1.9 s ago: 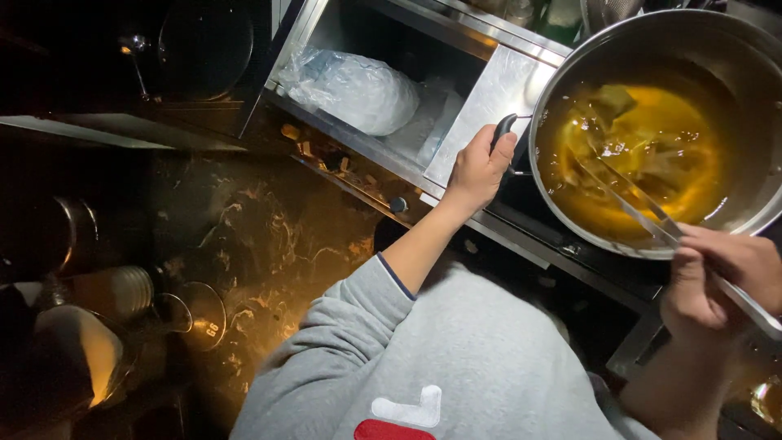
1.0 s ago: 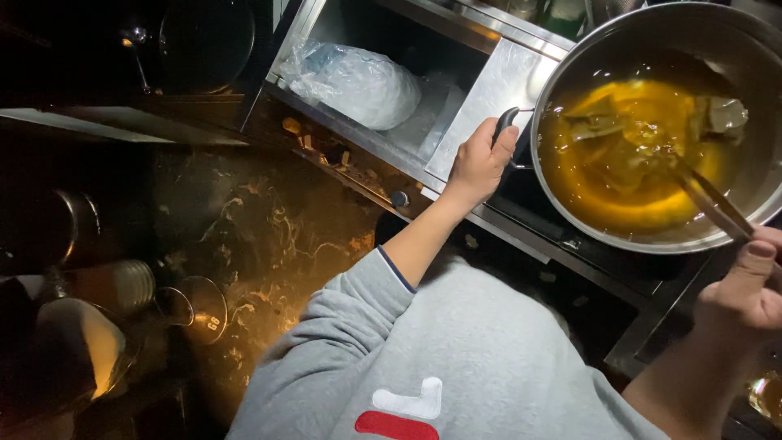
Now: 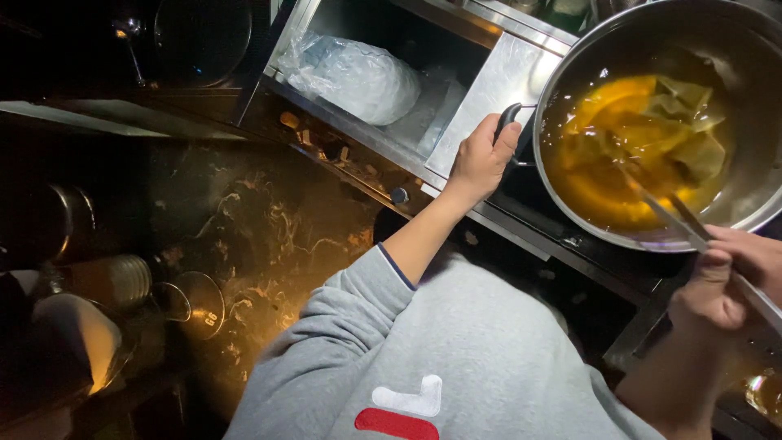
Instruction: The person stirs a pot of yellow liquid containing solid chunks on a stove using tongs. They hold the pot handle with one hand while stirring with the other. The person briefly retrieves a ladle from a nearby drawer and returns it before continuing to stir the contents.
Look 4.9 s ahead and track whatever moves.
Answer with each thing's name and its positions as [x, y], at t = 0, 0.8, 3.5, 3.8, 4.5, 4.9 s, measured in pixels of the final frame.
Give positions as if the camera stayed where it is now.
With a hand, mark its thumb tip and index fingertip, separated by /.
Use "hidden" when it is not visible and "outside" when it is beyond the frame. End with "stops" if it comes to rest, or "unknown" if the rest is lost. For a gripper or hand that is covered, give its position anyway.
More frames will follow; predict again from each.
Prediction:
long metal tongs: [706, 247] [733, 233] hidden [730, 223] [733, 203] [745, 246]
right hand: [712, 253]/[704, 257] [761, 245]/[746, 241] unknown

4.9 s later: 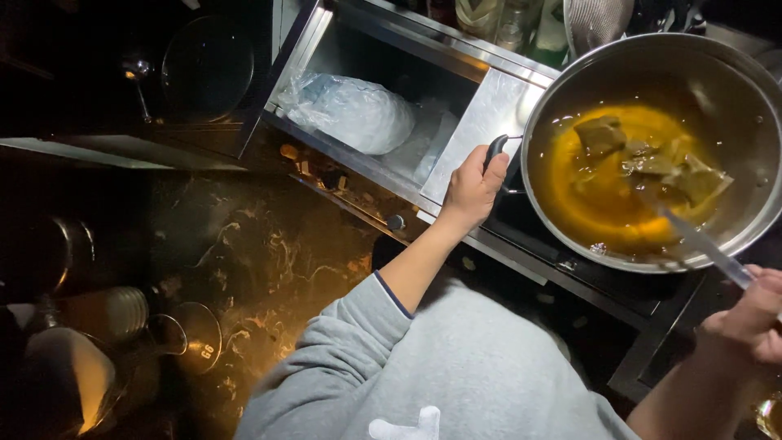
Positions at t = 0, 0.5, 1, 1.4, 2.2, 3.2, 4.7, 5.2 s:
long metal tongs: [728, 266] [673, 232] [710, 255] [653, 235] [701, 267] hidden [682, 252] [715, 237]
right hand: [777, 281]/[750, 274] [664, 229]/[663, 222] [771, 291]/[737, 276] [667, 244]/[660, 235] [750, 294]/[729, 281] unknown

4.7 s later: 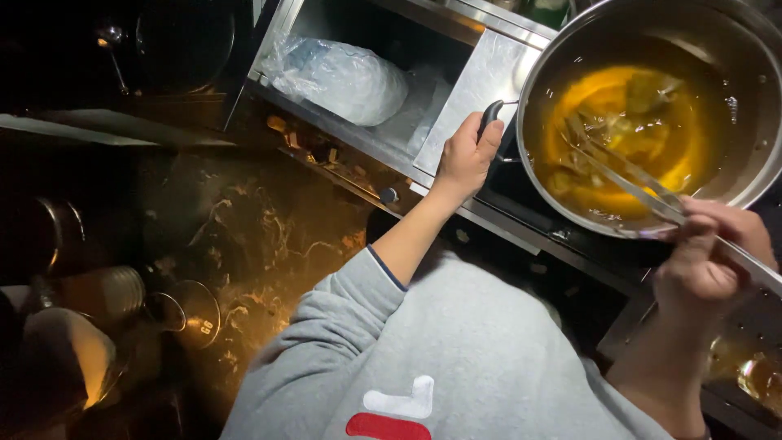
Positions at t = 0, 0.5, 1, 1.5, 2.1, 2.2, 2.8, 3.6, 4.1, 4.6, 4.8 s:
long metal tongs: [678, 216] [713, 200] [781, 216] [717, 207] [689, 183] [716, 201] [669, 183] [636, 205] [726, 218] [651, 219] [636, 193]
right hand: [708, 213]/[686, 213] [729, 207]/[715, 199] outside [724, 243]/[724, 201] [683, 230]/[677, 193] [727, 227]/[719, 195] [667, 228]/[662, 192] [646, 260]/[642, 220] [741, 231]/[731, 224] [655, 229]/[649, 222] [638, 224]/[632, 206]

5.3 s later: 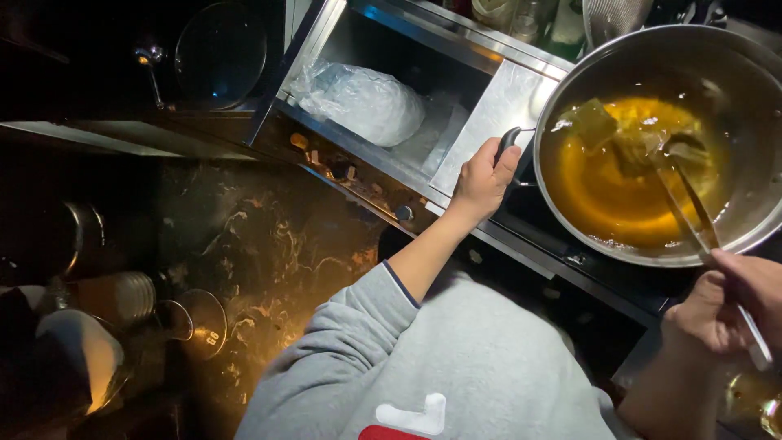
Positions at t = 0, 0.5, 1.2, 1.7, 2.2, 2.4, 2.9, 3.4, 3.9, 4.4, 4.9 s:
long metal tongs: [716, 259] [643, 222] [695, 265] [674, 213] [702, 269] [675, 264] [669, 214] [692, 239] [708, 245] [722, 280] [731, 254]
right hand: [730, 278]/[722, 257] [651, 254]/[640, 233] [719, 271]/[704, 262] [663, 239]/[662, 224] [742, 271]/[712, 258] [690, 271]/[683, 259] [655, 230]/[662, 222] [685, 246]/[707, 244] [704, 253]/[712, 247] [747, 290]/[751, 285] [743, 261]/[740, 254]

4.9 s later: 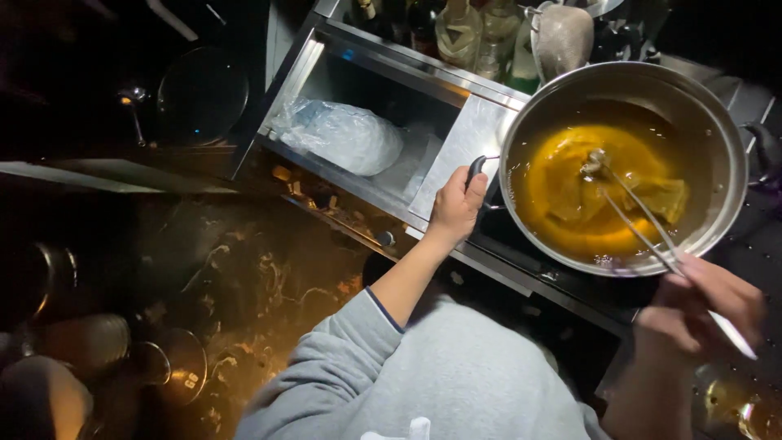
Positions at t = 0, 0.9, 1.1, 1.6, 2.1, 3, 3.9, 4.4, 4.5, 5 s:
long metal tongs: [677, 263] [629, 259] [631, 237] [655, 276] [650, 262] [664, 283] [659, 286] [634, 245] [650, 253] [687, 257]
right hand: [687, 269]/[684, 262] [628, 277]/[630, 257] [626, 285]/[627, 245] [665, 275]/[664, 264] [649, 272]/[647, 260] [675, 283]/[668, 273] [672, 292]/[669, 278] [625, 267]/[626, 243] [643, 278]/[646, 251] [704, 294]/[714, 292]

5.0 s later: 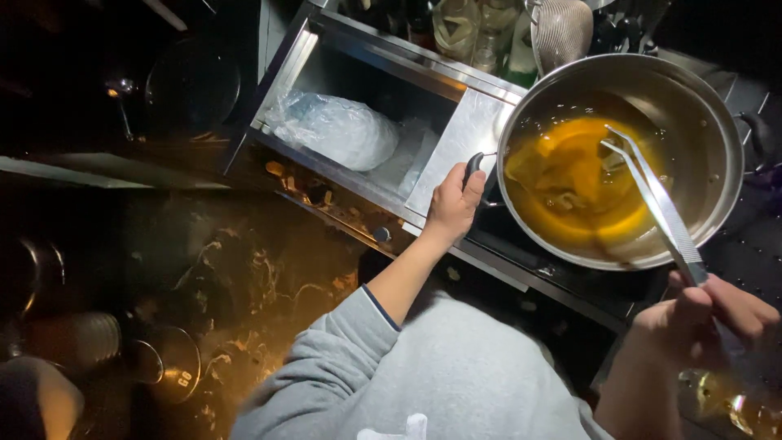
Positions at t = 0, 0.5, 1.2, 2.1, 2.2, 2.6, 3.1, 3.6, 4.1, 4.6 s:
long metal tongs: [684, 251] [724, 268] [673, 262] [638, 237] [643, 242] [621, 245] [708, 253] [716, 260] [700, 240] [726, 239]
soaked tea bag: hidden hidden [552, 182] [525, 163] [523, 163] [526, 162] [571, 152] stops
soaked tea bag: hidden hidden hidden [613, 145] [613, 145] [613, 145] [613, 145] [620, 188] [609, 170] [617, 170]
right hand: [701, 286]/[711, 285] [759, 297]/[741, 293] [688, 273]/[681, 285] [653, 242]/[662, 244] [662, 245]/[669, 252] [625, 254]/[646, 249] [726, 267]/[726, 270] [750, 275]/[758, 285] [702, 250]/[738, 242] [728, 246]/[744, 239]

